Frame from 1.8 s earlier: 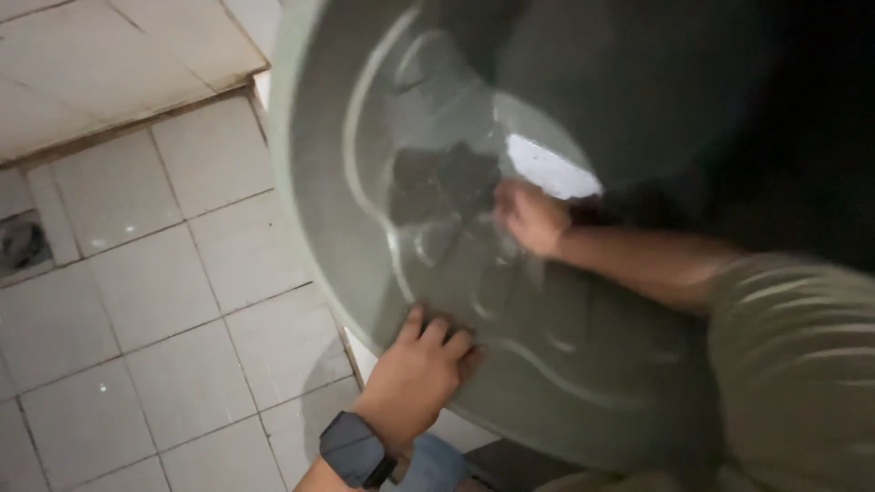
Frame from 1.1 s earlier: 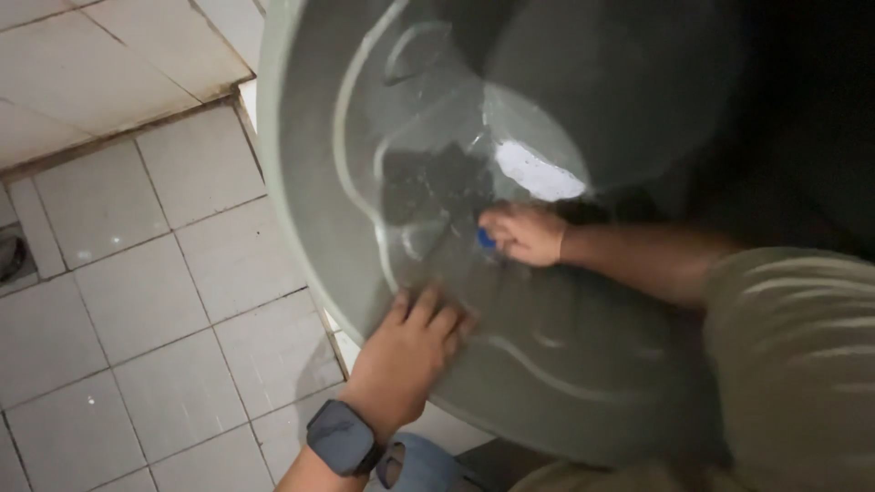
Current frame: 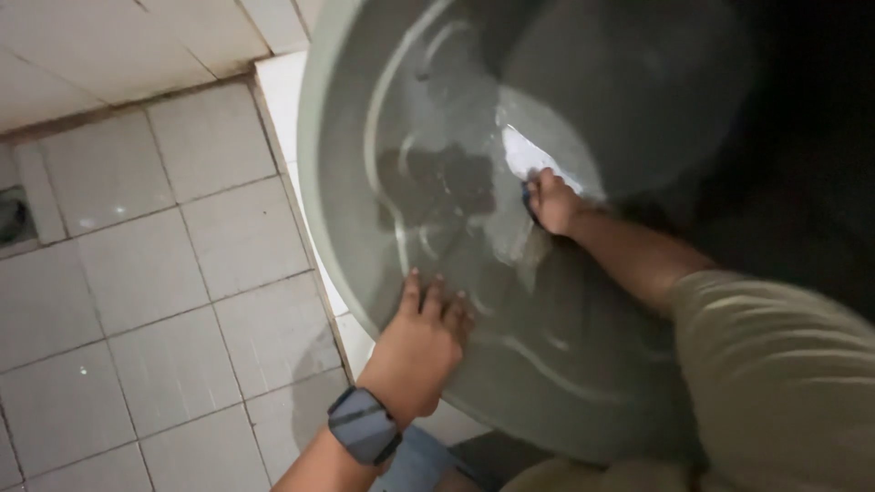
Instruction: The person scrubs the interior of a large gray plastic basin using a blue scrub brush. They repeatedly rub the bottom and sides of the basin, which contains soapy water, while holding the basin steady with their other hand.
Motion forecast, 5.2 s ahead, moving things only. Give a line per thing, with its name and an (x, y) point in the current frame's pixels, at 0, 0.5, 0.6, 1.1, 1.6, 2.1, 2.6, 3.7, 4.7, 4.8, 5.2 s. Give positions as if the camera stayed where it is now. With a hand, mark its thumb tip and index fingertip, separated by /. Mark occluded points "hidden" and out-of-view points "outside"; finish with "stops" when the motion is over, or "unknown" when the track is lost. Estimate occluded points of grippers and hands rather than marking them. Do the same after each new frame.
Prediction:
large gray plastic basin: (602, 171) (601, 177) (609, 179) (589, 183) (577, 174) (592, 175) (580, 182) (590, 189) (571, 187) (571, 187) (569, 195)
blue scrub brush: (530, 200) (554, 201) (542, 205) (530, 200) (558, 175) (517, 216) (515, 205) (517, 233) (507, 235) (502, 280) (501, 285)
left hand: (431, 355)/(456, 302) (428, 357)/(456, 310) (433, 355)/(458, 306) (431, 350)/(455, 303) (430, 349)/(456, 302) (491, 381)/(524, 341) (470, 411)/(520, 349) (466, 408)/(514, 352) (469, 389)/(504, 355) (465, 385)/(499, 356) (460, 398)/(506, 354)
right hand: (534, 195)/(537, 180) (553, 200)/(557, 207) (544, 194)/(544, 213) (536, 206)/(533, 200) (562, 195)/(562, 162) (532, 216)/(517, 197) (528, 195)/(512, 191) (531, 233)/(518, 225) (514, 256)/(507, 245) (510, 285)/(496, 266) (516, 291)/(506, 276)

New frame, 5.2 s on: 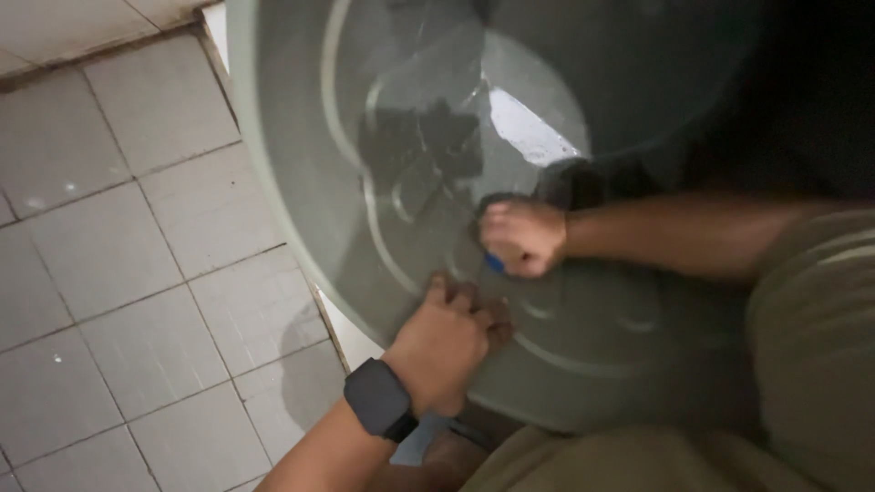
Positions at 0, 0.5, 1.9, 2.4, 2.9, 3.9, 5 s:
large gray plastic basin: (567, 150) (569, 153) (636, 121) (617, 137) (545, 154) (545, 180) (610, 173)
blue scrub brush: (495, 250) (505, 265) (431, 186) (295, 127) (208, 181) (253, 37) (520, 113)
left hand: (455, 372)/(503, 324) (459, 365)/(451, 354) (320, 222)/(272, 193) (226, 247)/(87, 141) (213, 269)/(100, 193) (212, 294)/(114, 200) (276, 217)/(178, 117)
right hand: (510, 256)/(500, 241) (516, 283)/(499, 254) (435, 180)/(439, 160) (295, 150)/(297, 71) (215, 180)/(195, 127) (254, 59)/outside (522, 120)/(534, 73)

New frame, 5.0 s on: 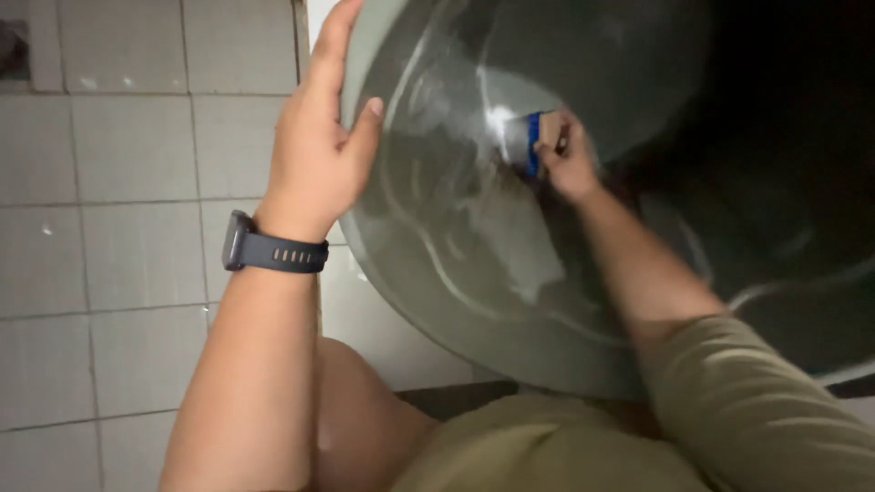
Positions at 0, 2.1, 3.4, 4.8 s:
large gray plastic basin: (622, 150) (585, 101) (560, 74) (529, 85)
blue scrub brush: (540, 142) (541, 120) (515, 83) (514, 84)
left hand: (365, 115)/(348, 5) (395, 171)/(371, 169) (384, 140)/(339, 126) (375, 128)/(332, 116)
right hand: (541, 148)/(561, 113) (541, 111)/(537, 97) (510, 85)/(512, 68) (502, 92)/(517, 81)

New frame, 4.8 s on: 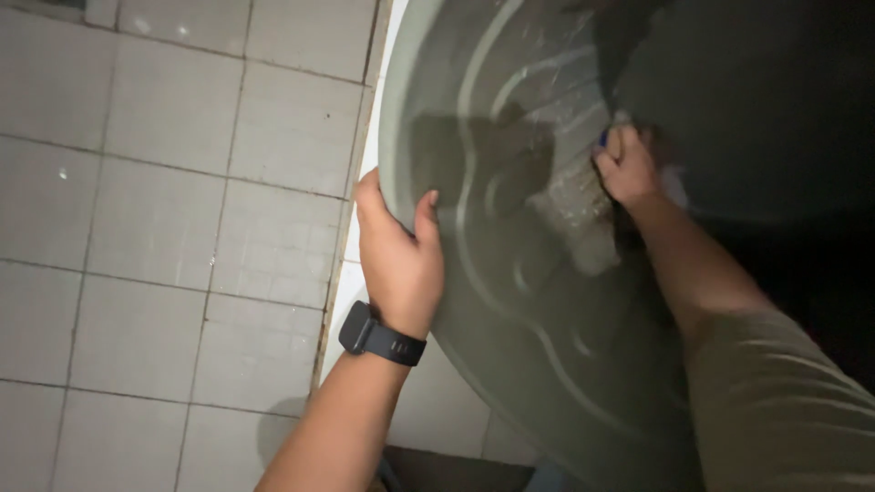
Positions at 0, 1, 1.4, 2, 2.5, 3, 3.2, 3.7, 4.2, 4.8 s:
large gray plastic basin: (656, 191) (723, 200) (690, 196) (674, 196) (673, 193) (670, 202) (668, 204) (692, 204) (728, 207) (811, 229)
blue scrub brush: (608, 146) (574, 185) (581, 183) (534, 205) (524, 172) (557, 167) (511, 185) (511, 220) (536, 209) (544, 246)
left hand: (435, 192)/(386, 165) (441, 204)/(390, 179) (436, 202)/(383, 177) (433, 208)/(385, 181) (423, 209)/(376, 187) (424, 214)/(378, 192) (425, 212)/(380, 191) (428, 211)/(381, 191) (420, 219)/(371, 197) (414, 332)/(331, 304)
right hand: (591, 152)/(612, 144) (588, 183)/(584, 178) (574, 193)/(578, 190) (525, 209)/(533, 205) (520, 177)/(530, 163) (555, 149)/(562, 157) (497, 199)/(511, 189) (500, 248)/(511, 233) (531, 227)/(535, 215) (533, 230)/(550, 219)

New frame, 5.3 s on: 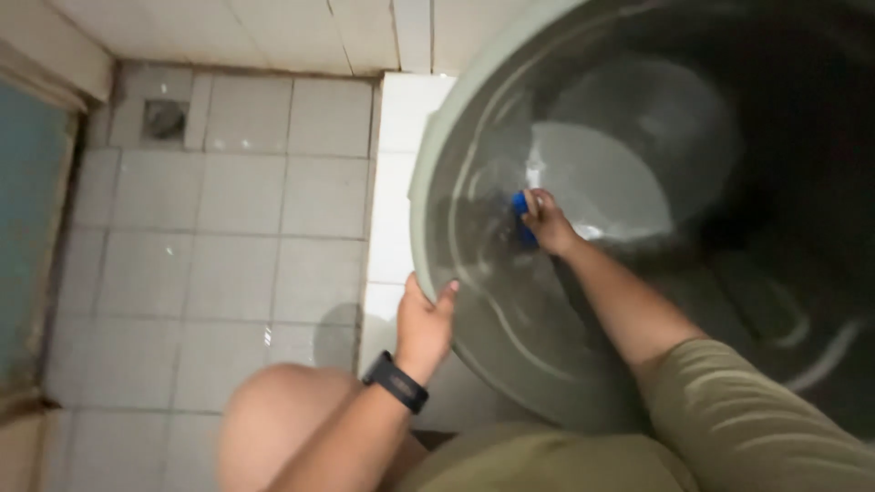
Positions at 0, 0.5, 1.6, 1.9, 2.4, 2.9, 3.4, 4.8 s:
large gray plastic basin: (656, 205) (601, 201) (574, 208) (572, 222) (563, 214) (584, 213) (602, 217) (581, 205)
blue scrub brush: (526, 216) (490, 217) (515, 223) (458, 257) (485, 224) (558, 242) (515, 267) (542, 227)
left hand: (450, 286)/(436, 274) (411, 277)/(403, 272) (403, 294)/(395, 292) (405, 296)/(395, 297) (407, 277)/(400, 275) (425, 271)/(416, 271) (423, 266)/(411, 265) (421, 234)/(381, 184)
right hand: (522, 211)/(533, 189) (495, 233)/(494, 202) (508, 212)/(515, 205) (460, 265)/(460, 243) (488, 214)/(492, 202) (551, 228)/(570, 223) (523, 269)/(526, 259) (556, 221)/(554, 212)

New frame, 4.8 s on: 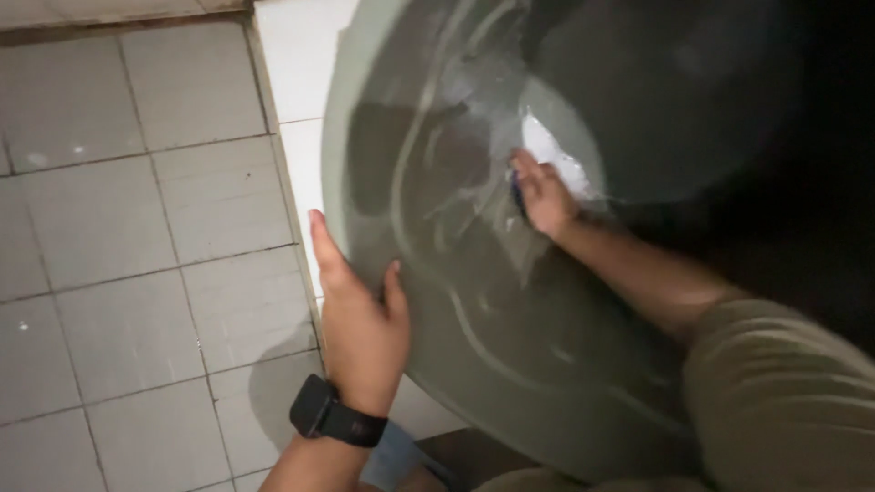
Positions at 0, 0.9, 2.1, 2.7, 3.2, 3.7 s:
large gray plastic basin: (622, 198) (617, 189) (601, 190) (587, 193) (591, 196) (599, 189)
blue scrub brush: (521, 190) (539, 183) (501, 213) (511, 208) (527, 199) (536, 189)
right hand: (537, 179)/(533, 169) (546, 170)/(542, 163) (512, 203)/(504, 200) (511, 204)/(510, 199) (529, 177)/(532, 192) (548, 179)/(543, 179)

